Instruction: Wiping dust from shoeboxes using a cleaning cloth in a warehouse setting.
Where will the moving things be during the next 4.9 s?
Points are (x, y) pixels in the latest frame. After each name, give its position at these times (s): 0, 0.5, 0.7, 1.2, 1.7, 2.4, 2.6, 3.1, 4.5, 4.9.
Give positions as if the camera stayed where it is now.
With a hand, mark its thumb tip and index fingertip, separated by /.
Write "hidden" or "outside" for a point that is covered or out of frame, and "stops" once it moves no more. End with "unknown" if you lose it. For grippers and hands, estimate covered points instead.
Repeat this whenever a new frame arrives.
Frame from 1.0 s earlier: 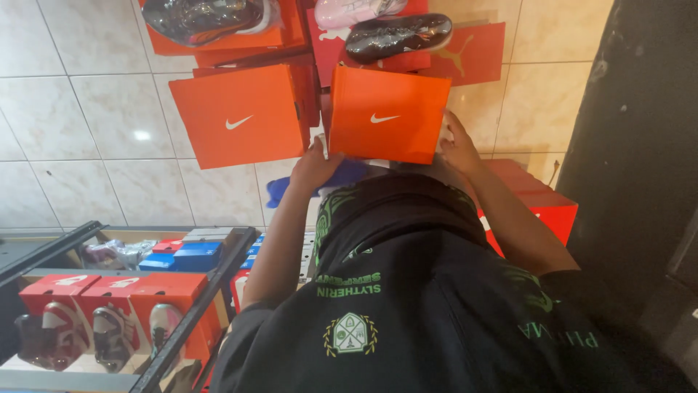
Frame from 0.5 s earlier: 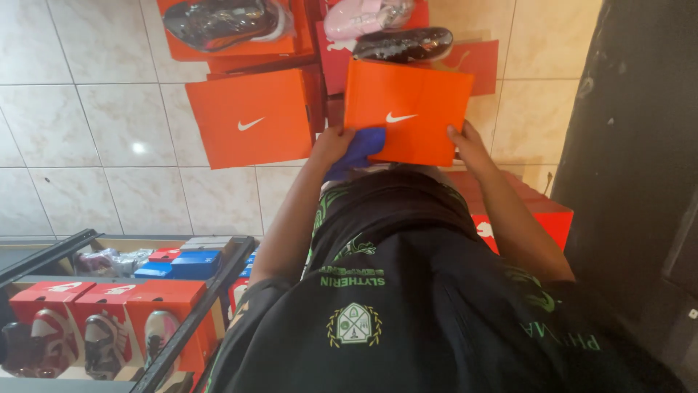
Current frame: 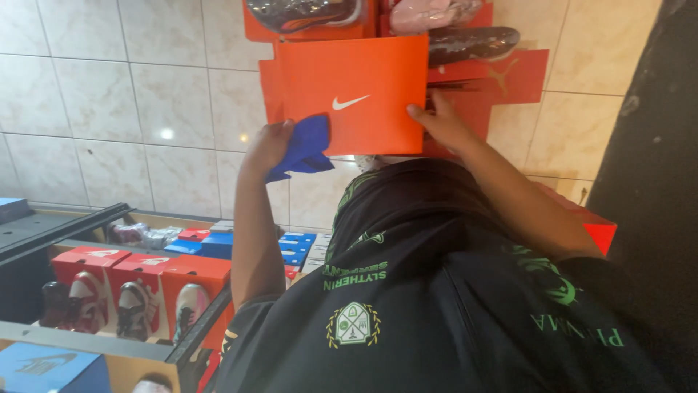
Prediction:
orange Nike shoebox: (349, 98) (315, 100) (286, 79) stops
blue cleaning cloth: (303, 147) (265, 145) (282, 117) (560, 38) (594, 81) (560, 66) (558, 66) (623, 72) (503, 75) (455, 81)
red Puma shoebox: (508, 76) (508, 76) (508, 76) (508, 76) (508, 76) (500, 71) (501, 74) (558, 70) (451, 115) (461, 115)
left hand: (296, 121)/(297, 132) (264, 117)/(259, 128) (285, 87)/(285, 88) (542, 24)/(542, 21) (520, 62)/(509, 64) (487, 64)/(462, 66) (485, 66)/(467, 66) (545, 49)/(522, 46) (407, 88)/(392, 76) (392, 88)/(390, 82)
right hand: (408, 107)/(418, 94) (356, 103)/(383, 99) (400, 96)/(406, 89) (562, 82)/(585, 55) (585, 70)/(590, 69) (559, 61)/(564, 55) (560, 62)/(558, 52) (623, 67)/(623, 60) (486, 114)/(519, 66) (428, 105)/(421, 81)

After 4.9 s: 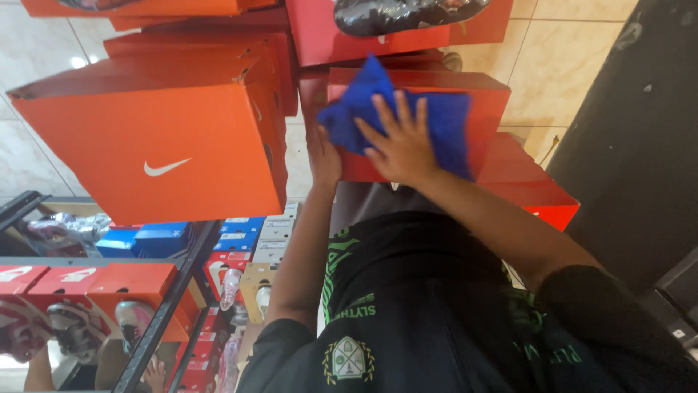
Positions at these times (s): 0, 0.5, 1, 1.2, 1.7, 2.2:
blue cleaning cloth: (398, 120) (423, 97) (451, 103) (385, 105) (442, 94) (477, 88)
red Puma shoebox: (412, 129) (410, 126) (409, 128) (407, 134) (389, 130) (385, 126)
right hand: (368, 151)/(356, 123) (398, 131)/(394, 95) (422, 137)/(425, 101) (361, 134)/(362, 97) (404, 114)/(428, 75) (443, 115)/(476, 86)

